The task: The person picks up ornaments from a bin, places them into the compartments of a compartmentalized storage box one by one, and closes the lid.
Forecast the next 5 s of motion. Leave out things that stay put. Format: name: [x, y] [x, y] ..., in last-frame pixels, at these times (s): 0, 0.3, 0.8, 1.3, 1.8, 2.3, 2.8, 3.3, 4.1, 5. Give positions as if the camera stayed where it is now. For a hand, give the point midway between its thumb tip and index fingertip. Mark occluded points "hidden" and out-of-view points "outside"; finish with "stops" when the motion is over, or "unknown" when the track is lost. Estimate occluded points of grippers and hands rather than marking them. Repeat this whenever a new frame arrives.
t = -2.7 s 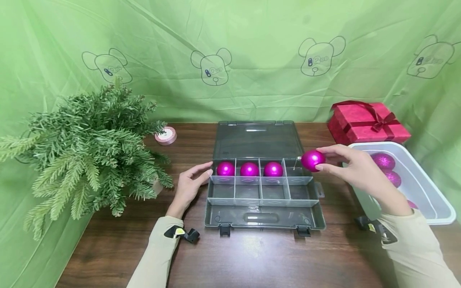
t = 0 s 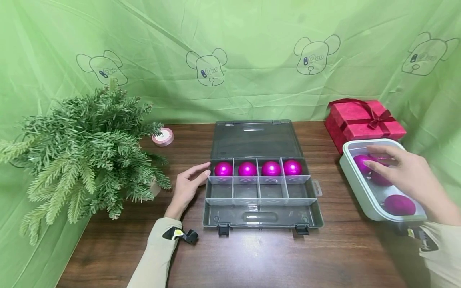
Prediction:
smooth magenta ball ornament: [362, 165] [362, 165] [362, 165] [362, 164] [365, 167] [367, 168] [375, 164] [367, 159] [320, 160] [276, 162]
right hand: [368, 157] [368, 158] [365, 160] [363, 164] [363, 167] [368, 167] [378, 163] [373, 158] [324, 159] [277, 161]

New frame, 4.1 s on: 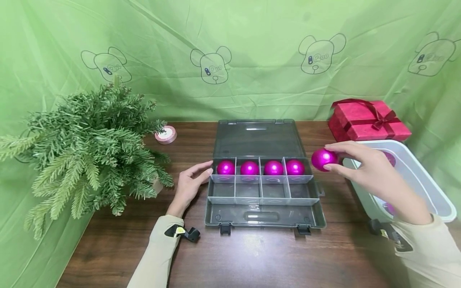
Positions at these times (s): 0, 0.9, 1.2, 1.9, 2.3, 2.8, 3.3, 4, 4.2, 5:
smooth magenta ball ornament: [324, 160] [279, 162] [264, 164] [239, 173] [227, 180] [223, 185] stops
right hand: [328, 159] [280, 161] [265, 164] [236, 173] [223, 180] [218, 186] [219, 186] [229, 182] [239, 177] [308, 160]

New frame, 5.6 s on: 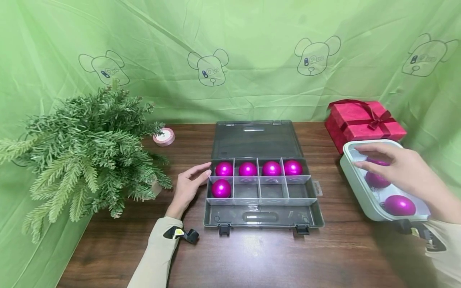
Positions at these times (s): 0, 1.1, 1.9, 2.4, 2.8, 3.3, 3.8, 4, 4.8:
glittery magenta ball ornament: [377, 178] [377, 178] [377, 177] [382, 166] [379, 159] [361, 150] [326, 149] [311, 151] [262, 165]
right hand: [357, 158] [385, 169] [383, 172] [389, 163] [386, 156] [368, 147] [331, 148] [314, 151] [263, 162]

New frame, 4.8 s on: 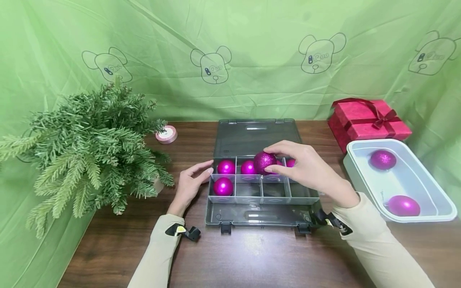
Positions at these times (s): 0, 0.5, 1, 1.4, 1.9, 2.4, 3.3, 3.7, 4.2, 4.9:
glittery magenta ball ornament: [265, 163] [254, 172] [251, 180] [251, 183] [250, 188] stops
right hand: [266, 161] [254, 171] [249, 177] [248, 183] [255, 176] [286, 160] [363, 155] [384, 154] [390, 156] [389, 158]

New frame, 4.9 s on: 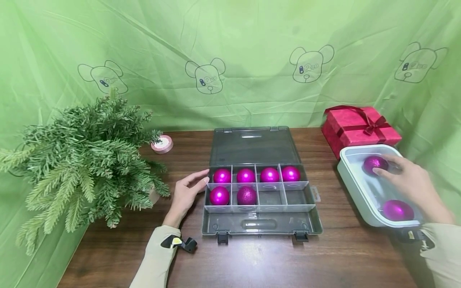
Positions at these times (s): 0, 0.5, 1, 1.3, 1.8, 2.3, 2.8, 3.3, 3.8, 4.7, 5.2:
glittery magenta ball ornament: [375, 166] [372, 172] [373, 167] [374, 164] [363, 160] [323, 168] [290, 177] [274, 187] [272, 193] stops
right hand: [381, 163] [377, 167] [380, 164] [380, 162] [370, 161] [328, 168] [293, 177] [275, 187] [273, 193] [316, 173] [364, 170]

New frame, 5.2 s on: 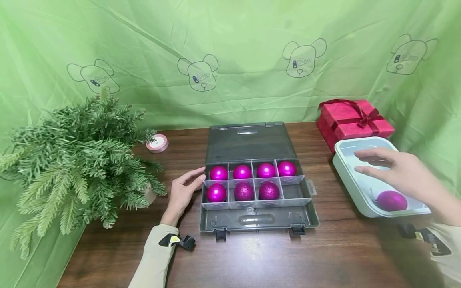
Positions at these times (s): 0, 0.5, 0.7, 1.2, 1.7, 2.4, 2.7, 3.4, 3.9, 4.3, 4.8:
smooth magenta ball ornament: [392, 201] [392, 201] [392, 201] [391, 200] [388, 187] [363, 165] [341, 168] [308, 179] [300, 182] [298, 184] [296, 186]
right hand: [358, 162] [380, 180] [385, 186] [391, 196] [389, 184] [365, 164] [342, 166] [306, 178] [298, 181] [296, 182] [293, 184]

